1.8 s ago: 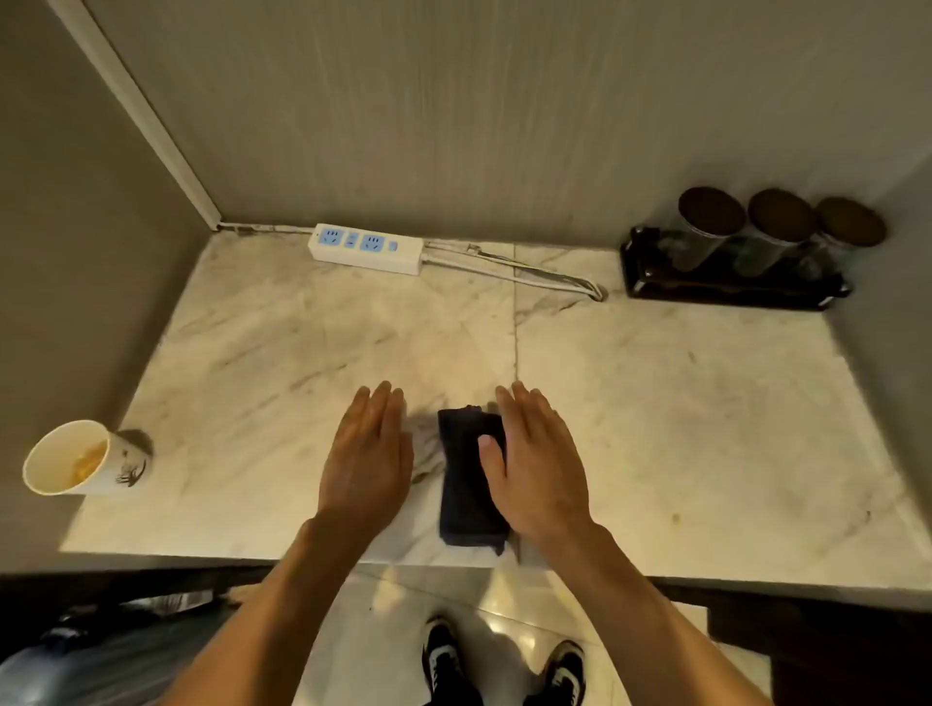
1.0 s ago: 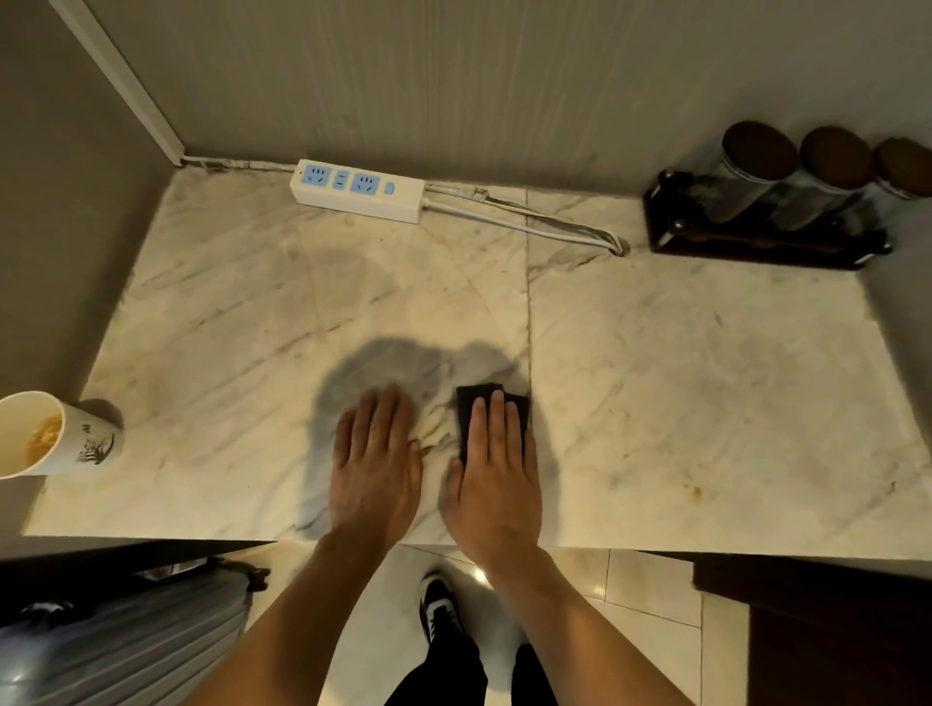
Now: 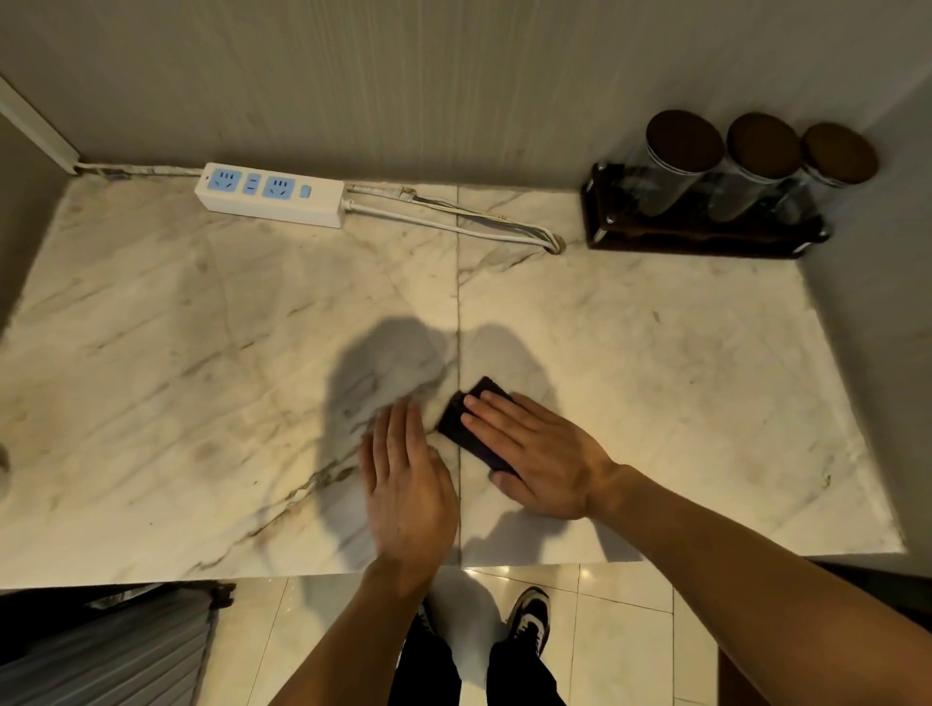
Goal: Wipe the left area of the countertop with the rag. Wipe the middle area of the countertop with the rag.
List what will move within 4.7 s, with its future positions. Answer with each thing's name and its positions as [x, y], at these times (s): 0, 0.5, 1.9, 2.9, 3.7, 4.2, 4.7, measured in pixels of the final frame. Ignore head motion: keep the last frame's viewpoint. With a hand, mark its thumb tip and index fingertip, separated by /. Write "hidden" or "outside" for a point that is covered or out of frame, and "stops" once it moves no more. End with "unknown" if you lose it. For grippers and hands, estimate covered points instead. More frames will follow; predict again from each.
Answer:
dark folded rag: [482, 424] [484, 359] [564, 356] [550, 480] [558, 426] [559, 362] [565, 306]
left hand: [429, 449]/[406, 411] [445, 446]/[415, 409] [448, 448]/[417, 405] [475, 454]/[445, 405] [469, 453]/[444, 407] stops
right hand: [491, 467]/[470, 408] [491, 397]/[474, 342] [524, 375]/[575, 347] [542, 526]/[541, 457] [569, 466]/[546, 408] [565, 401]/[547, 346] [554, 332]/[555, 280]

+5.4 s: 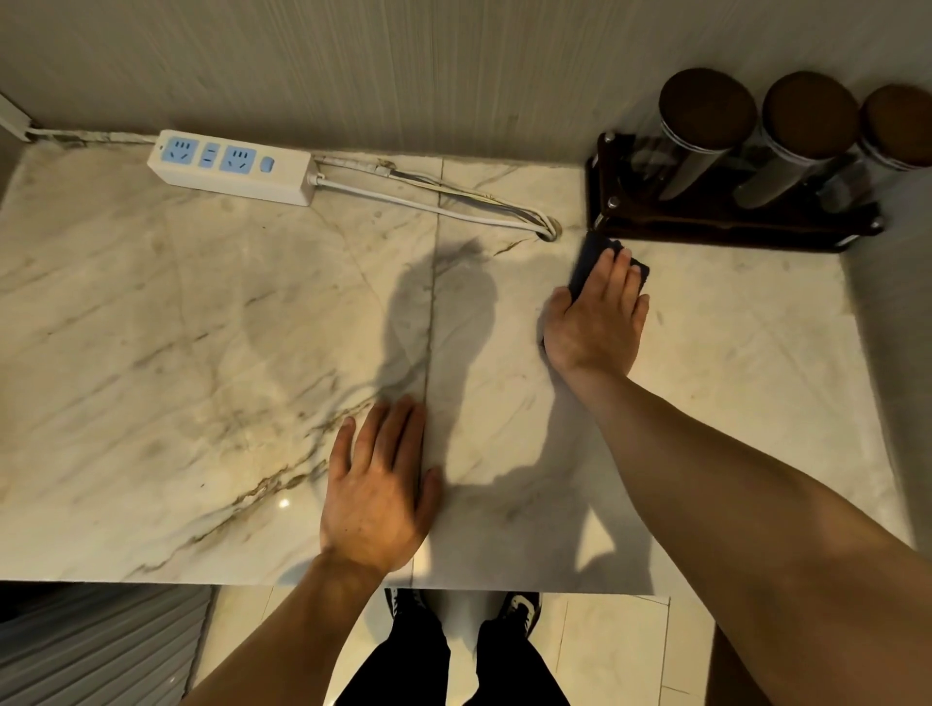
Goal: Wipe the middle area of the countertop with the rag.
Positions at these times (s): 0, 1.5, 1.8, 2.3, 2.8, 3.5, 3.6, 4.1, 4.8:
dark folded rag: [604, 278] [644, 474] [639, 489] [632, 476] [633, 427] [642, 345] [643, 330] [665, 289] [716, 305]
left hand: [429, 466]/[411, 411] [432, 467]/[410, 409] [494, 457]/[466, 399] [550, 452]/[519, 404] stops
right hand: [568, 288]/[613, 251] [601, 477]/[668, 455] [596, 503]/[647, 453] [622, 523]/[624, 452] [636, 474]/[625, 407] [636, 378]/[633, 317] [635, 363]/[635, 304] [645, 300]/[667, 252] [679, 313]/[732, 289]

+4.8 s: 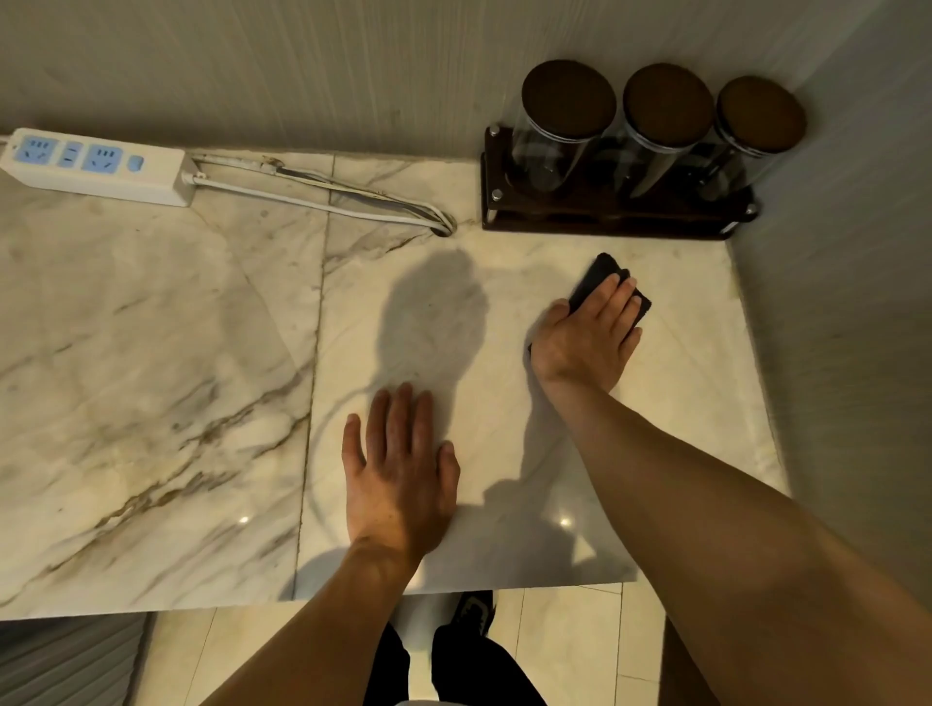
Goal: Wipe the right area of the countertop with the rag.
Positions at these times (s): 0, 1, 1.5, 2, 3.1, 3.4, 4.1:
dark folded rag: [604, 294] [627, 441] [630, 484] [620, 476] [621, 347] [622, 312] [662, 279]
left hand: [440, 444]/[414, 402] [444, 446]/[416, 399] [462, 453]/[447, 408] [521, 444]/[492, 396] stops
right hand: [570, 303]/[620, 278] [587, 449]/[644, 425] [587, 498]/[637, 455] [608, 517]/[615, 450] [623, 381]/[613, 323] [619, 341]/[617, 284] [645, 281]/[670, 242]

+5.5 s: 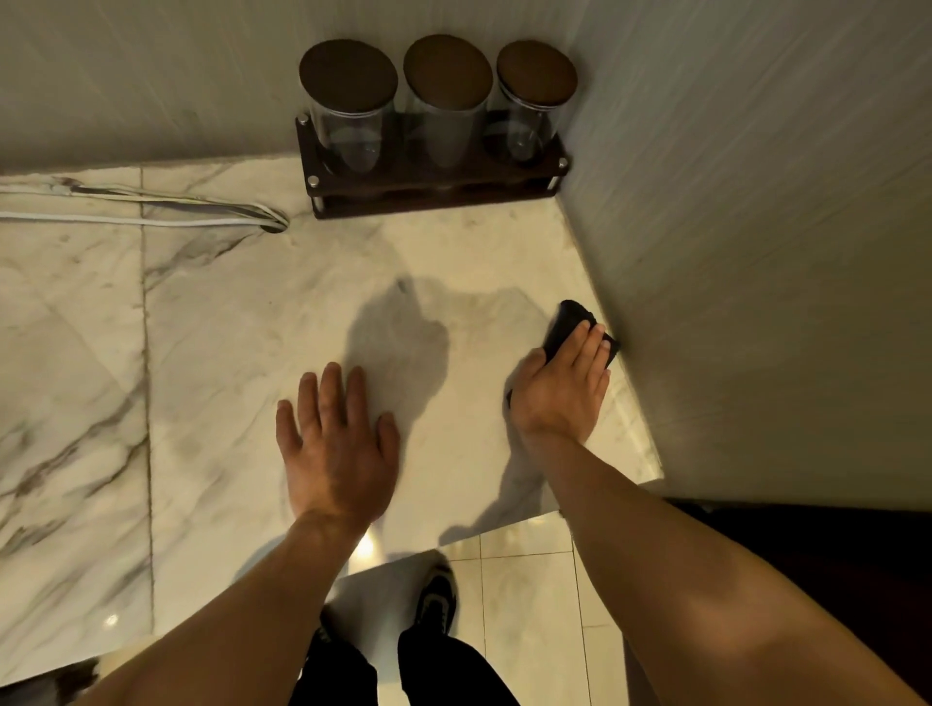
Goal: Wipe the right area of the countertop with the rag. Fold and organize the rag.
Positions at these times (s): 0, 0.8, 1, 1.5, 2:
dark folded rag: [575, 341] [619, 461] [610, 528] outside [114, 650]
left hand: [382, 417]/[347, 377] [383, 420]/[352, 379] [394, 442]/[369, 393] [426, 577]/[433, 595] [3, 635]/[36, 617]
right hand: [545, 354]/[591, 327] [595, 487]/[642, 456] [608, 541]/[624, 510] [504, 650]/[405, 660] [189, 652]/[180, 621]

